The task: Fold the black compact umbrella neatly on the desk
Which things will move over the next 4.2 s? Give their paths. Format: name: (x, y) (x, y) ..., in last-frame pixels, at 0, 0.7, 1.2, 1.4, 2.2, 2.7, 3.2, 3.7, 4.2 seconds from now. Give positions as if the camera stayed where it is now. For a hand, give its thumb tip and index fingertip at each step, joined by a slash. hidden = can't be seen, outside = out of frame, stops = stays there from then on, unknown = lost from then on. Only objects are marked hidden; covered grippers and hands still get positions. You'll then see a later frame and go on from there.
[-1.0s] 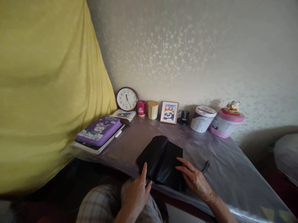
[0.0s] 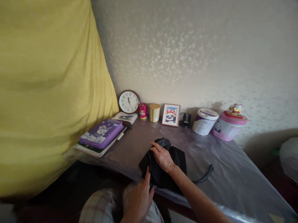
right hand: (154, 151)/(150, 151) (152, 152)/(150, 152) (155, 165)/(153, 164) (160, 151)/(157, 148) (180, 148)/(176, 145) (192, 171)/(186, 166) (192, 177)/(183, 171) (187, 174)/(177, 170) (173, 160)/(166, 157)

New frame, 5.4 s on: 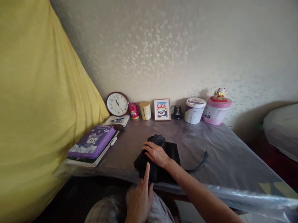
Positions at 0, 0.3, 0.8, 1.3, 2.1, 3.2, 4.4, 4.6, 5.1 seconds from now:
right hand: (146, 153)/(143, 150) (146, 153)/(144, 152) (160, 138)/(157, 136) (155, 141)/(152, 138) (151, 150)/(148, 147) (180, 154)/(176, 151) (151, 150)/(147, 150) (150, 151)/(147, 152) (147, 162)/(148, 157)

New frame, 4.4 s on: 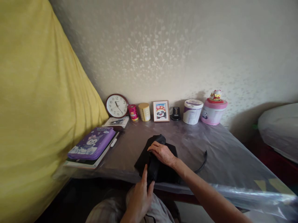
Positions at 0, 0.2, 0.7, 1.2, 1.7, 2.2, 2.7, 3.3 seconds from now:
right hand: (151, 150)/(147, 151) (150, 152)/(147, 152) (147, 162)/(148, 157) (160, 140)/(156, 139) (176, 141)/(172, 140) (178, 150)/(174, 148) (174, 149)/(171, 146) (162, 156)/(159, 150)

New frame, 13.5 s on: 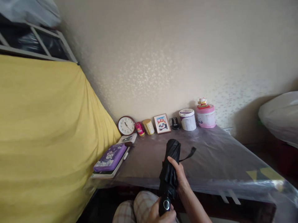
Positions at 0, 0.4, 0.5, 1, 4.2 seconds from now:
black compact umbrella: (169, 172) (169, 170) (169, 169) (160, 170) (147, 171)
right hand: (168, 158)/(166, 161) (167, 156)/(169, 155) (167, 154)/(169, 154) (157, 158)/(160, 155) (150, 156)/(151, 155)

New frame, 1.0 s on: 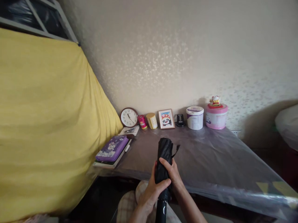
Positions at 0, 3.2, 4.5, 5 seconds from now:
black compact umbrella: (163, 171) (149, 169) (157, 170) (161, 163)
right hand: (162, 158)/(164, 155) (154, 155)/(154, 152) (161, 162)/(160, 165) (163, 159)/(163, 160)

